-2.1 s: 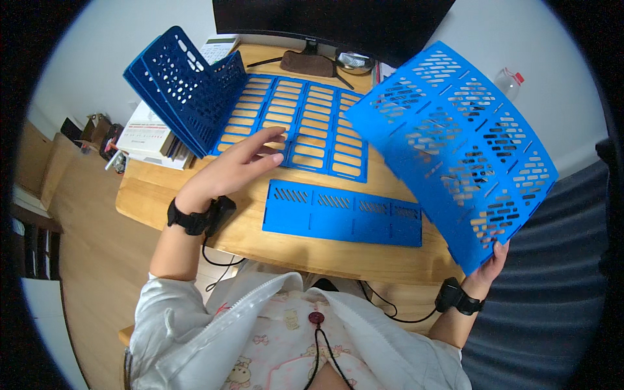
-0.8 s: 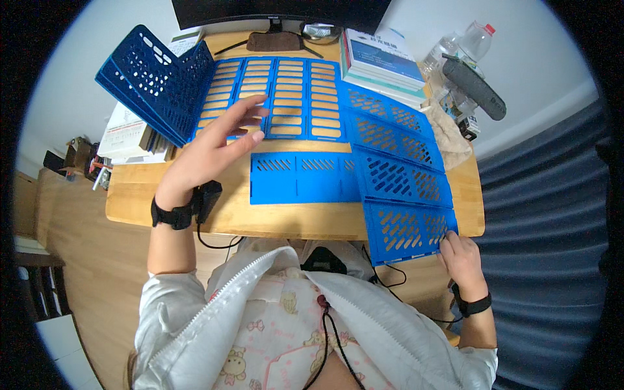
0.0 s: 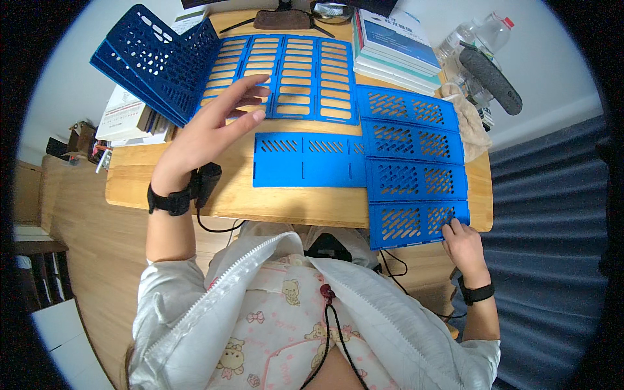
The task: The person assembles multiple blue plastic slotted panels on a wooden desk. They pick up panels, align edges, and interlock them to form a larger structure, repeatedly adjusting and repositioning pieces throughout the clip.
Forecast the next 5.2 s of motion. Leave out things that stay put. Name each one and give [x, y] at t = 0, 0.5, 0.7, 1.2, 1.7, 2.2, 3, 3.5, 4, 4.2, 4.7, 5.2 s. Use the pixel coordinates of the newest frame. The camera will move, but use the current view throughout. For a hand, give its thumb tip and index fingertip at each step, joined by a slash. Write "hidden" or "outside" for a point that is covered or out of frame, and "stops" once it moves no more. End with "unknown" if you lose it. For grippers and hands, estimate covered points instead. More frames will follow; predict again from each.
large rectangular blue slotted panel: [414, 163] [411, 160] [396, 153] stops
blue L-shaped divider panel: [166, 68] [166, 68] [166, 68] [166, 68] [166, 68] [171, 60] [164, 57] [148, 57] [182, 77] [193, 80] [211, 91] [221, 89]
left hand: [261, 114]/[266, 78] [245, 113]/[253, 79] [246, 110]/[250, 77] [239, 111]/[242, 75] [170, 95]/[168, 80] [146, 64]/[136, 76] [136, 53]/[127, 71] [110, 63]/[107, 78] [99, 90]/[106, 83] [106, 91]/[113, 84] [113, 92]/[124, 81] [127, 78]/[141, 78]
right hand: [447, 238]/[449, 234] [444, 244]/[447, 231] [448, 200]/[451, 176] [425, 126]/[419, 119] [426, 120]/[424, 106] [352, 79]/[346, 66] [316, 89]/[313, 80] [329, 92]/[321, 80] [356, 81]/[346, 46] [354, 88]/[344, 34] [344, 77]/[350, 22] [365, 60]/[355, 59]

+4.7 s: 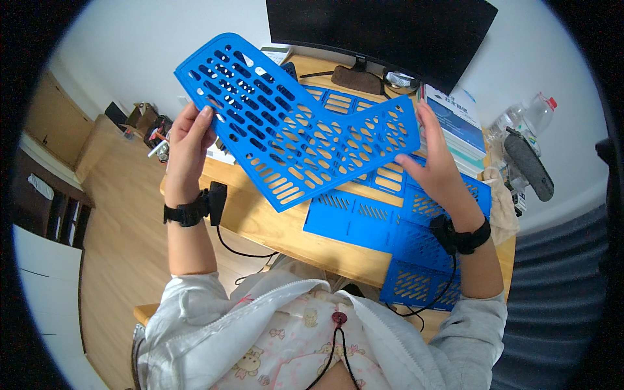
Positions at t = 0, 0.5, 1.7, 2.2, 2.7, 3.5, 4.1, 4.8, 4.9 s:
blue L-shaped divider panel: [289, 136] [296, 137] [322, 118] [390, 103] [416, 139] [430, 157] [431, 160] stops
blue L-shaped divider panel: [246, 99] [246, 99] [246, 99] [246, 99] [246, 99] [246, 99] [248, 100] [261, 96] [257, 93]
left hand: [205, 105]/[216, 99] [221, 99]/[232, 104] [294, 138]/[301, 132] [350, 165]/[359, 140] [318, 153]/[318, 120] [215, 88]/[200, 79] [216, 81]/[204, 87] [249, 86]/[236, 102] [246, 81]/[233, 98]
right hand: [402, 155]/[416, 107] [421, 141]/[414, 138] [417, 161]/[425, 133] [390, 149]/[421, 98] [424, 127]/[430, 107] [450, 140]/[442, 121] [451, 144]/[444, 126] [454, 143]/[444, 128] [456, 142]/[446, 128]

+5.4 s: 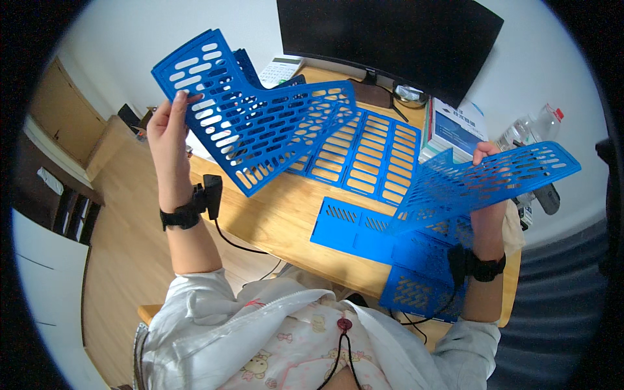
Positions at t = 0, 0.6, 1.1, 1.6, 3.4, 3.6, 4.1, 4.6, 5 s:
blue L-shaped divider panel: [464, 188] [479, 226] hidden hidden [462, 217] [470, 218] [493, 235] [488, 228] [475, 222]
blue L-shaped divider panel: [250, 119] [270, 141] [279, 139] [286, 137] [311, 131] [317, 137] [326, 139] [341, 135] [336, 137]
left hand: [179, 93]/[191, 93] [185, 109]/[198, 106] [192, 108]/[206, 105] [221, 106]/[238, 104] [257, 96]/[274, 103] [258, 96]/[275, 105] [259, 107]/[273, 112] [280, 122]/[289, 123] [296, 127]/[297, 144]
right hand: [498, 159]/[479, 144] [494, 149]/[491, 173] unknown

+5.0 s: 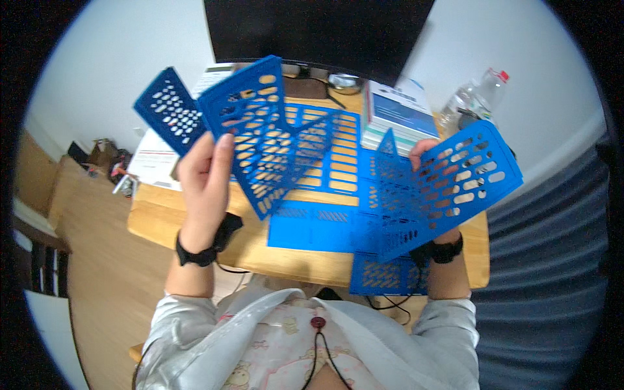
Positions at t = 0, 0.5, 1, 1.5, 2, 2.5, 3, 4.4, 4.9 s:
blue L-shaped divider panel: [429, 195] [385, 170] [369, 163] [423, 172] [441, 193] [461, 215] [475, 190] [477, 190] [469, 198]
blue L-shaped divider panel: [266, 141] [268, 146] [264, 144] [259, 146] [299, 132] [335, 165] [360, 158] [374, 163] [340, 147]
left hand: [228, 137]/[232, 154] [223, 129]/[238, 133] [215, 124]/[230, 131] [187, 116]/[205, 116] [293, 171]/[309, 131] [349, 206]/[389, 183] [317, 172]/[315, 138] [266, 113]/[257, 121] [239, 129]/[233, 135]
right hand: [444, 155]/[416, 157] [396, 151]/[392, 151] [387, 148]/[386, 145] [445, 143]/[434, 137] [446, 137]/[427, 145] [451, 146]/[415, 133] [473, 128]/[438, 121] [496, 133]/[461, 115] [481, 143]/[450, 135]

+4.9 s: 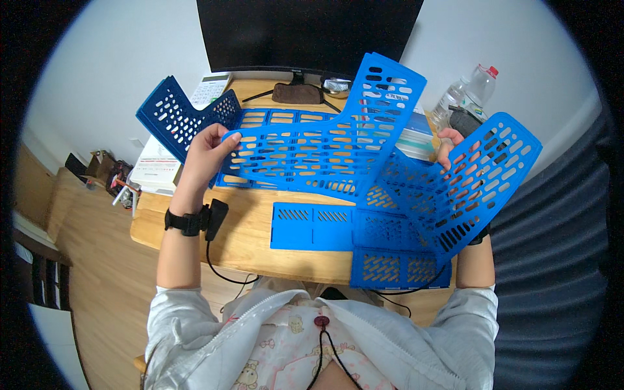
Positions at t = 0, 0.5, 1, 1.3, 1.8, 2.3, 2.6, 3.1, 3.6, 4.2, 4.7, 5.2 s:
blue L-shaped divider panel: [463, 190] [463, 187] [423, 142] [406, 120] [392, 120] [387, 114] stops
blue L-shaped divider panel: [336, 149] [319, 148] [299, 139] [293, 130] [299, 128] [300, 127] [301, 129] [319, 138] [316, 145] [306, 134] [291, 120] [331, 152]
left hand: [239, 135]/[233, 141] [223, 153]/[216, 162] [217, 153]/[215, 160] [209, 155]/[209, 160] [207, 157]/[207, 161] [202, 155]/[204, 159] [206, 159]/[206, 163] [212, 161]/[211, 166] [215, 161]/[215, 167] [208, 170]/[207, 175] [196, 162]/[197, 165] [219, 163]/[221, 167]
right hand: [472, 137]/[441, 132] [475, 141]/[458, 124] [447, 121]/[442, 125] [434, 111]/[431, 115] [424, 115]/[420, 114] [419, 116]/[417, 117] [418, 115]/[417, 118] [516, 104]/[486, 61] [482, 142]/[454, 90] [419, 135]/[410, 113] [431, 132]/[422, 106] [521, 157]/[518, 102]

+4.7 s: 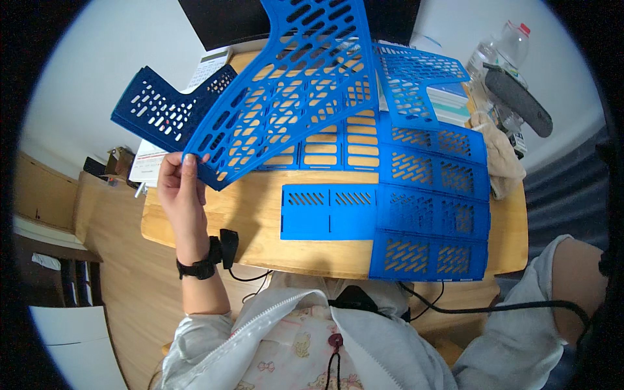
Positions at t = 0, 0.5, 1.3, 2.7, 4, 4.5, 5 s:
blue L-shaped divider panel: [293, 88] [346, 121] [375, 180] [400, 28] [394, 74] [394, 77] [421, 76]
left hand: [185, 154]/[187, 156] [210, 151]/[213, 154] [233, 169]/[231, 175] [240, 88]/[250, 78] [291, 166]/[293, 161] stops

